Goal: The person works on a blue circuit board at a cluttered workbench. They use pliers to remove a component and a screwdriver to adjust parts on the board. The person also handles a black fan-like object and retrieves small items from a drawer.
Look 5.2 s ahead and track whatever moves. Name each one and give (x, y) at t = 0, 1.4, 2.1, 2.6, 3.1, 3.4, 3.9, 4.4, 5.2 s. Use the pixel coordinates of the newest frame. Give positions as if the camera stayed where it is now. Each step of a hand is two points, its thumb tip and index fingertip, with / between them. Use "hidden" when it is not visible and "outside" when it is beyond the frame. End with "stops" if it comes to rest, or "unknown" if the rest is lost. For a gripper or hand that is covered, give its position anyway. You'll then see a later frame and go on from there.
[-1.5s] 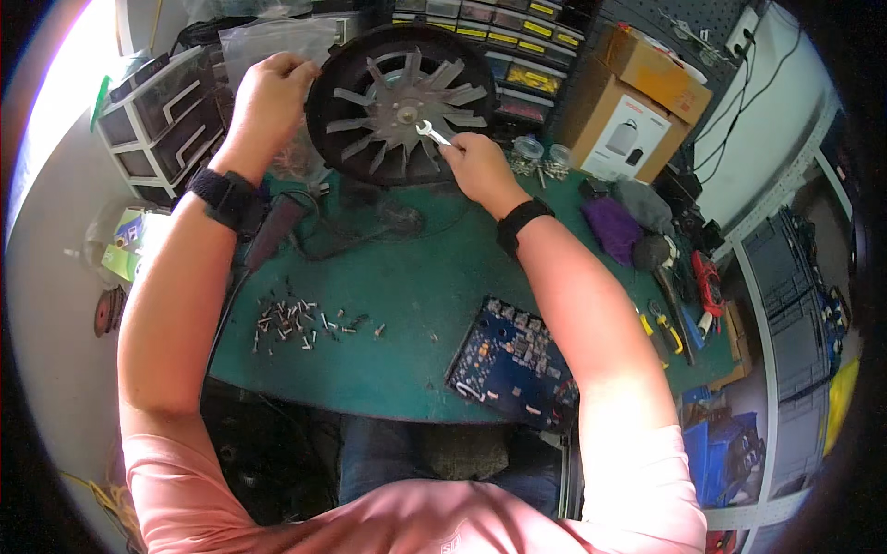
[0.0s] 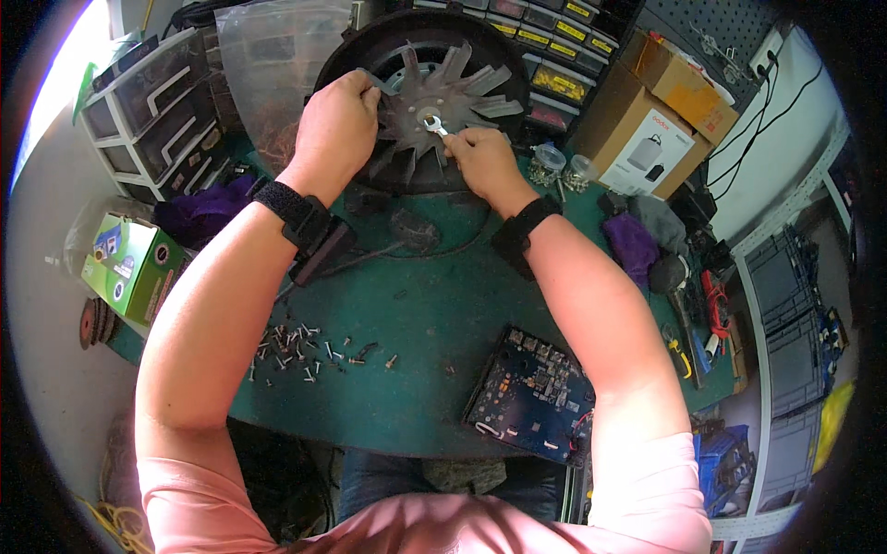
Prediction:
gray drawer full of small parts: hidden (656, 488) (611, 466) (613, 462) (619, 450) (638, 460) (618, 466) (615, 476) (615, 476)
left hand: (375, 88)/(369, 90) (339, 373)/(354, 341) (366, 406)/(367, 389) (350, 429)/(349, 410) (333, 429)/(334, 409) (342, 428)/(345, 411) (352, 430)/(354, 414) (357, 429)/(355, 411) (353, 440)/(360, 442)
right hand: (444, 138)/(448, 151) (665, 301)/(664, 301) (612, 531)/(609, 530) (594, 519)/(588, 514) (598, 494)/(594, 493) (650, 477)/(650, 476) (629, 476)/(630, 465) (617, 495)/(616, 498) (626, 489)/(628, 484)

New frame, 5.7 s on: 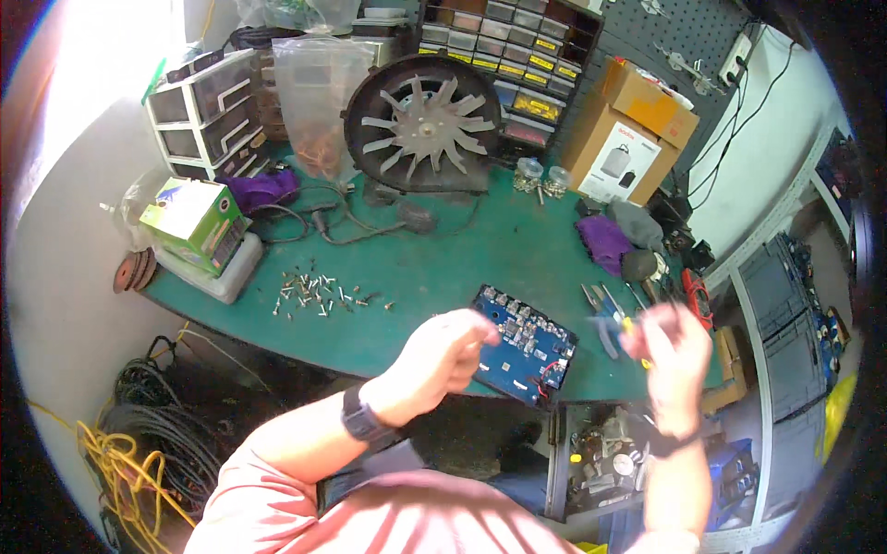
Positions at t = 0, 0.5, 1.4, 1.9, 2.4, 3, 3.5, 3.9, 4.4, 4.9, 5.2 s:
thin metal rod tool: (610, 320) (440, 173) hidden hidden hidden hidden hidden (492, 102) (714, 384) (643, 468) hidden
left hand: (475, 318)/(486, 333) (432, 162)/(445, 168) (396, 94)/(388, 107) (392, 89)/(389, 102) (384, 91)/(380, 103) (387, 88)/(383, 100) (387, 88)/(383, 101) (390, 75)/(379, 98) (394, 74)/(389, 91) (496, 409)/(463, 410) (462, 444)/(444, 452)
right hand: (646, 320)/(644, 322) (467, 197)/(461, 200) (445, 118)/(450, 130) (435, 113)/(438, 127) (430, 113)/(429, 128) (429, 111)/(423, 124) (430, 109)/(429, 120) (501, 118)/(501, 139) (716, 411)/(715, 418) (650, 479)/(651, 480) (645, 353)/(647, 357)

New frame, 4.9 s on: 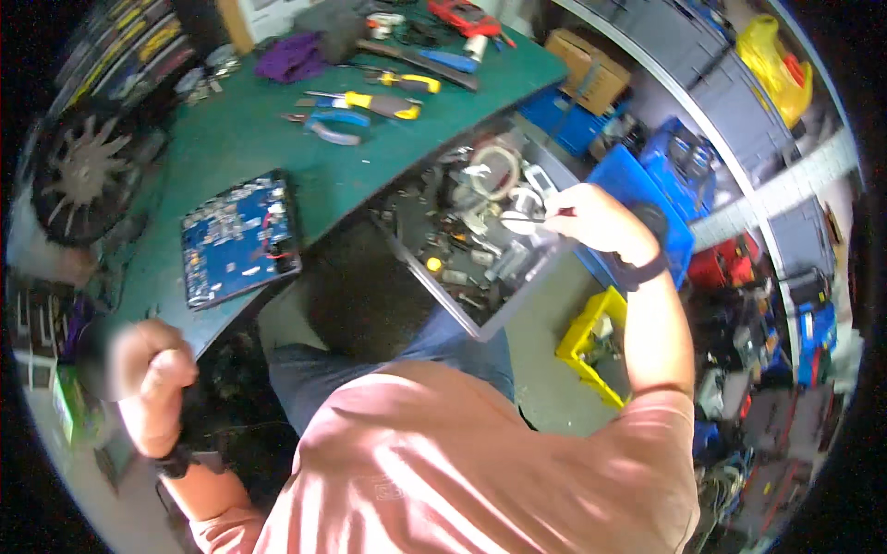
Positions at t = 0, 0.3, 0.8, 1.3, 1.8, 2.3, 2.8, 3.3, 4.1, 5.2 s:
left hand: (173, 349)/(176, 365) (237, 380)/(240, 397) (232, 387)/(233, 404) (271, 366)/(280, 371) (282, 359)/(295, 359) (287, 366)/(298, 364) (281, 377)/(292, 375) (284, 378)/(291, 370) (277, 368)/(279, 362) (287, 385)/(282, 377)
right hand: (545, 226)/(550, 225) (397, 108)/(411, 109) (604, 193)/(602, 194) (567, 278)/(572, 275) (569, 272)/(573, 270) (535, 240)/(537, 234) (497, 255)/(495, 252) (502, 247)/(499, 243) (558, 293)/(564, 293) (498, 282)/(507, 283)

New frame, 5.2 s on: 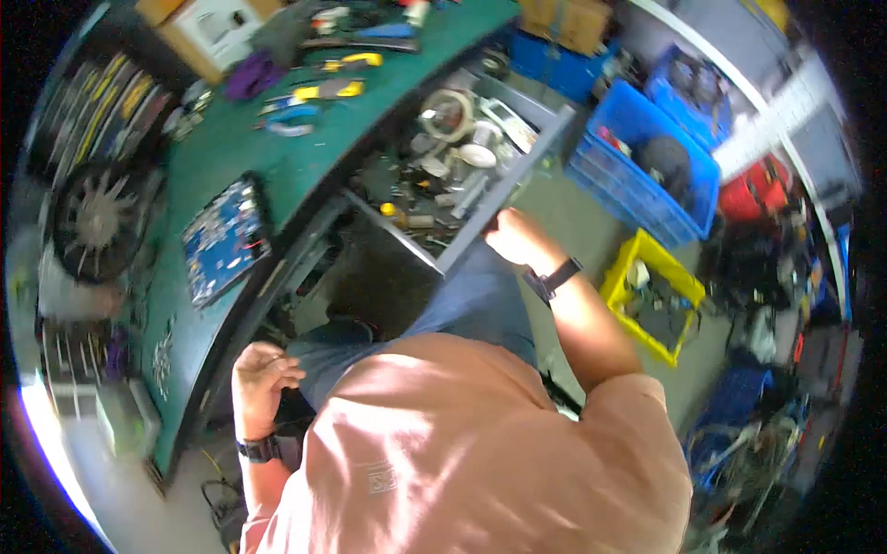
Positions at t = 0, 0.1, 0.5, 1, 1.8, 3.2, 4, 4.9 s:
gray drawer full of small parts: (455, 166) (443, 152) (405, 169) hidden hidden hidden hidden hidden
small silver metal bit: hidden hidden hidden hidden (220, 302) (216, 185) (258, 248) (255, 250)
left hand: (282, 358)/(278, 351) (287, 355)/(283, 350) (268, 363)/(264, 358) (215, 349)/(213, 346) (219, 308)/(220, 305) (206, 299)/(197, 291) (205, 298)/(197, 291) unknown
right hand: (488, 234)/(501, 235) (476, 217)/(483, 213) (425, 170)/(421, 163) (407, 185)/(402, 171) (222, 305)/(214, 297) (216, 178)/(220, 172) (260, 240)/(259, 232) (255, 243)/(259, 234)

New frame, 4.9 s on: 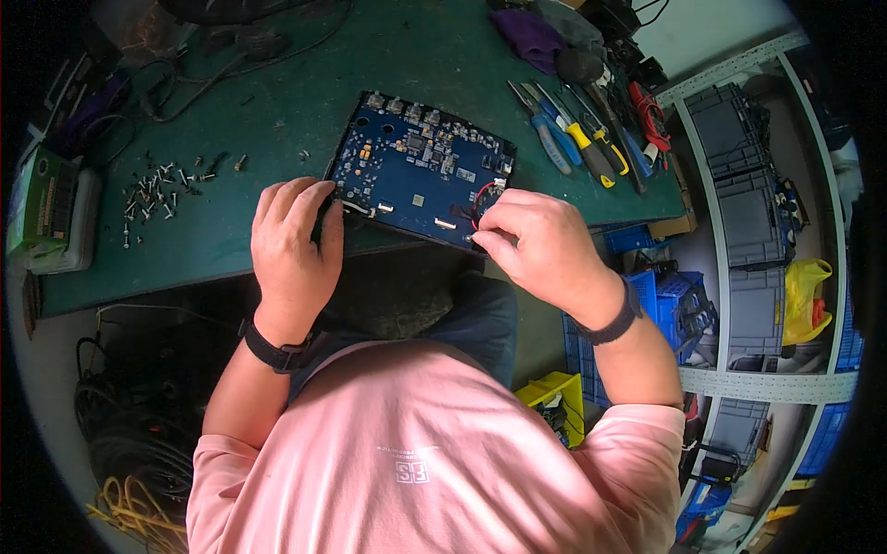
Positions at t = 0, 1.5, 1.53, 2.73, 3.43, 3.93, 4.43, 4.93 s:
right hand: (483, 237)/(493, 233) (471, 240)/(467, 238) (471, 240)/(467, 237) (468, 282)/(479, 278) (484, 226)/(502, 231) (476, 230)/(493, 231) (476, 240)/(490, 236) (468, 234)/(482, 228)

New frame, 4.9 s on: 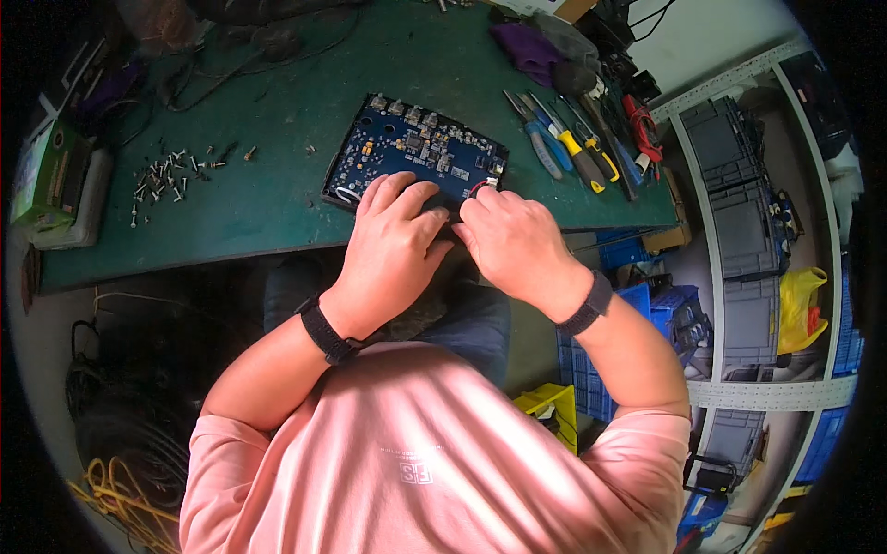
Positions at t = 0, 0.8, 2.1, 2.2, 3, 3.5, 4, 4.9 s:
small silver metal bit: hidden hidden hidden hidden hidden hidden (535, 204) (464, 193)
left hand: (438, 246)/(444, 214) (455, 234)/(460, 214) (456, 236)/(460, 221) (460, 238)/(462, 228) (471, 235)/(464, 227) (476, 229)/(468, 224) (211, 155)/(203, 155) (339, 216)/(323, 172)
right hand: (461, 230)/(475, 224) (475, 229)/(474, 227) (472, 231)/(486, 230) (481, 229)/(493, 232) (488, 228)/(488, 224) (497, 219)/(496, 212) (540, 206)/(541, 198) (476, 195)/(469, 186)

